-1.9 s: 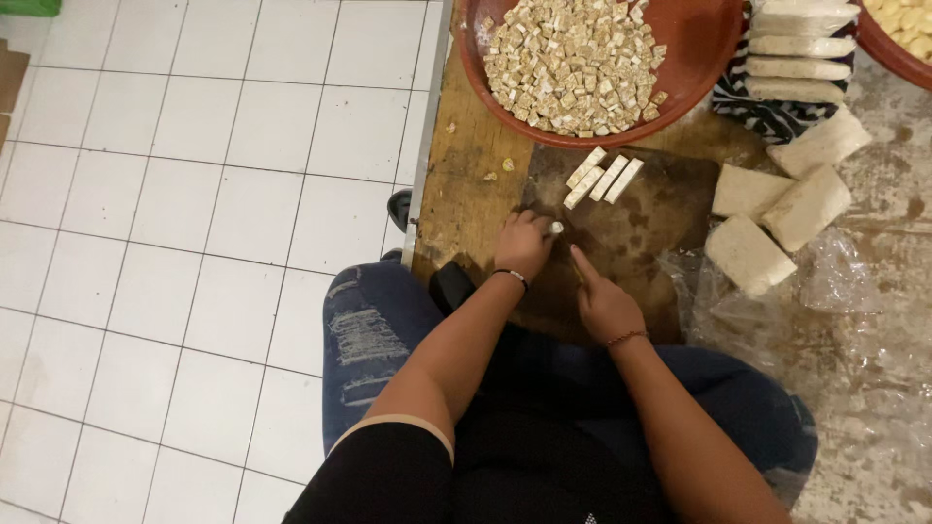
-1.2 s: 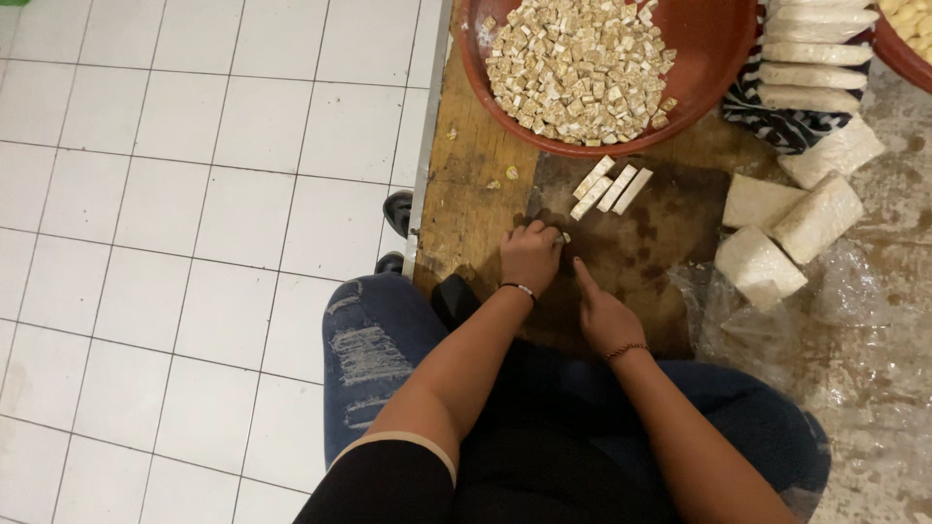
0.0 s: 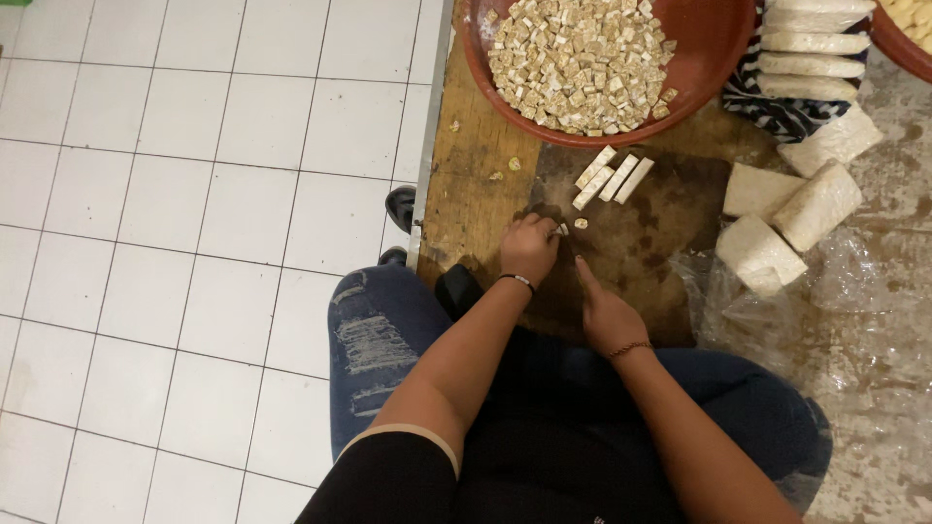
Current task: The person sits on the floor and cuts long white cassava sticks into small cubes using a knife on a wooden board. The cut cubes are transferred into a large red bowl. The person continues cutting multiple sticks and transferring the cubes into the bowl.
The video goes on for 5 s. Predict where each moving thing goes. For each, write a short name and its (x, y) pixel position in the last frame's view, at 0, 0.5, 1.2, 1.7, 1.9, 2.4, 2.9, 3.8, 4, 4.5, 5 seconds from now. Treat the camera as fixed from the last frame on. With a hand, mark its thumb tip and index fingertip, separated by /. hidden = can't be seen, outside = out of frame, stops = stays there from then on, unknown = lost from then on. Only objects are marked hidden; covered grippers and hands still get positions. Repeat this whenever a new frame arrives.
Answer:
left hand: (556, 232)/(555, 228) (560, 229)/(554, 226) (554, 235)/(551, 225) (556, 238)/(553, 231) (555, 237)/(553, 229) (558, 243)/(546, 211) (550, 237)/(545, 231) (549, 245)/(542, 225) (547, 240)/(542, 233) (545, 241)/(543, 237) (549, 254)/(541, 222)

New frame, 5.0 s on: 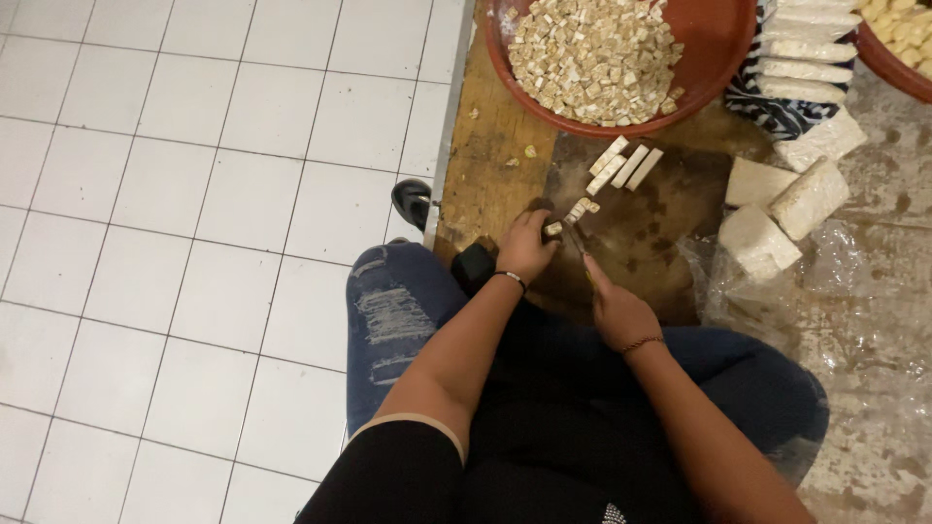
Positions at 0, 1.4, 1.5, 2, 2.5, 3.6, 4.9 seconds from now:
knife with yellow handle: (581, 250) (599, 285) (619, 286) (605, 283) (587, 287) (602, 273) (601, 280)
left hand: (556, 244)/(548, 213) (555, 236)/(554, 227) (557, 238)/(556, 226) (562, 248)/(564, 235) (559, 248)/(557, 244) (555, 186)/(550, 175) (632, 33)/(619, 30)
right hand: (597, 293)/(586, 255) (607, 319)/(608, 276) (626, 332)/(634, 289) (609, 327)/(621, 281) (586, 319)/(600, 275) (594, 310)/(617, 268) (593, 308)/(614, 270)

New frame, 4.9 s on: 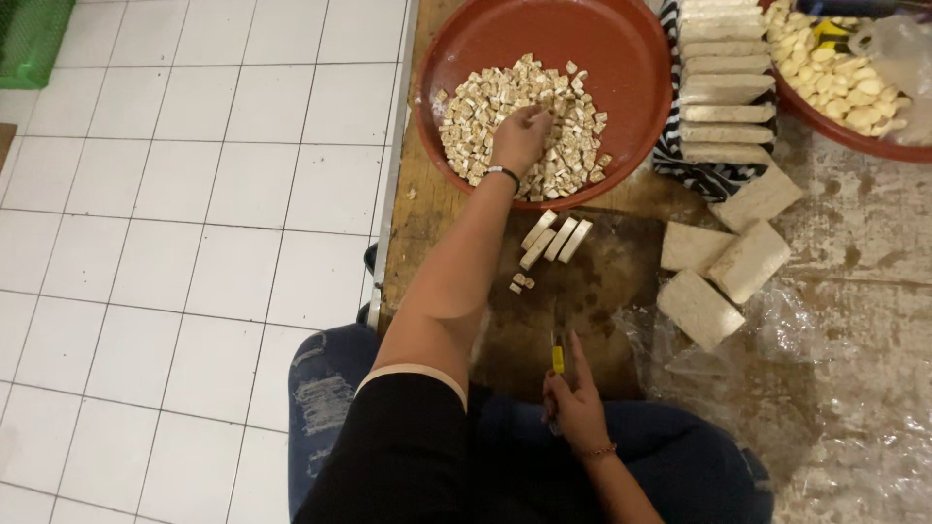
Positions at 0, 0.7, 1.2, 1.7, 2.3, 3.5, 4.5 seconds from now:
knife with yellow handle: (558, 344) (567, 335) (557, 343) (559, 342) (558, 340) (573, 320) (542, 307)
white cassava stick: (537, 247) (537, 247) (537, 247) (537, 247) (537, 247) (511, 295) (525, 283)
bunch of small cassava cubes: (518, 282) (522, 280) (526, 170) hidden hidden hidden hidden
small cassava cube: (529, 282) (529, 282) (529, 282) (529, 282) (551, 157) hidden hidden
left hand: (556, 106)/(547, 101) (527, 278)/(526, 270) (536, 164)/(535, 169) (529, 245)/(537, 233) (543, 162)/(549, 145) (502, 286)/(505, 281) (533, 286)/(527, 276)
right hand: (550, 375)/(572, 331) (557, 372)/(582, 328) (551, 378)/(573, 333) (551, 379)/(575, 334) (551, 379)/(574, 336) (563, 357)/(589, 314) (552, 346)/(545, 302)

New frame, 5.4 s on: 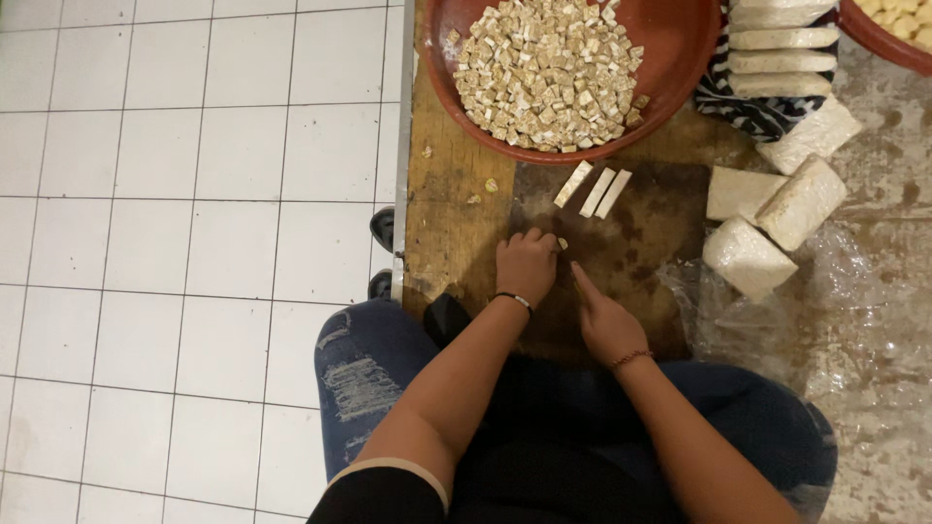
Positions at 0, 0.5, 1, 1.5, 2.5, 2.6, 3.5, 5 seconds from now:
white cassava stick: (559, 243) (557, 241) (553, 242) (554, 245) (545, 244) (546, 244) (550, 246) (540, 238)
left hand: (552, 251)/(550, 250) (551, 243)/(546, 242) (551, 247)/(545, 241) (549, 247)/(546, 247) (543, 249)/(538, 241) (544, 249)/(538, 244) (546, 247)/(542, 250) (536, 249)/(532, 231)

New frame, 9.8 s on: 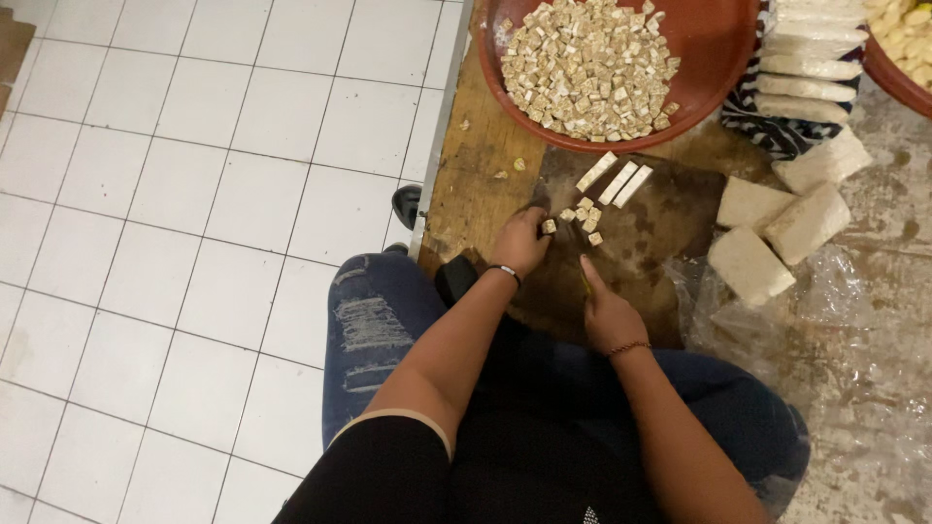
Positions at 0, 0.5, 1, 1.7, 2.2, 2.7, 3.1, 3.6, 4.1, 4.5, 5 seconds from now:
knife with yellow handle: (581, 256) (563, 254) (563, 253) (605, 241) (604, 231) (606, 240) (611, 243) (623, 237) stops
white cassava stick: (548, 226) (549, 229) (549, 226) (555, 229) (545, 235) (557, 132) hidden hidden hidden hidden hidden
small cassava cube: (566, 214) (566, 214) (566, 214) (566, 214) (566, 214) (566, 214) (566, 214) (567, 214) (570, 111) hidden hidden
left hand: (548, 235)/(544, 216) (545, 237)/(540, 228) (548, 230)/(542, 224) (539, 223)/(547, 218) (551, 235)/(547, 230) (555, 138)/(552, 139) (565, 35)/(560, 16) (557, 222)/(557, 206) (560, 124)/(564, 115) (566, 175)/(574, 163) (566, 230)/(566, 220)
right hand: (589, 301)/(583, 258) (574, 299)/(567, 256) (573, 294)/(566, 256) (600, 280)/(615, 232) (594, 265)/(615, 221) (594, 270)/(620, 235) (599, 268)/(629, 236) (607, 267)/(637, 231) stops

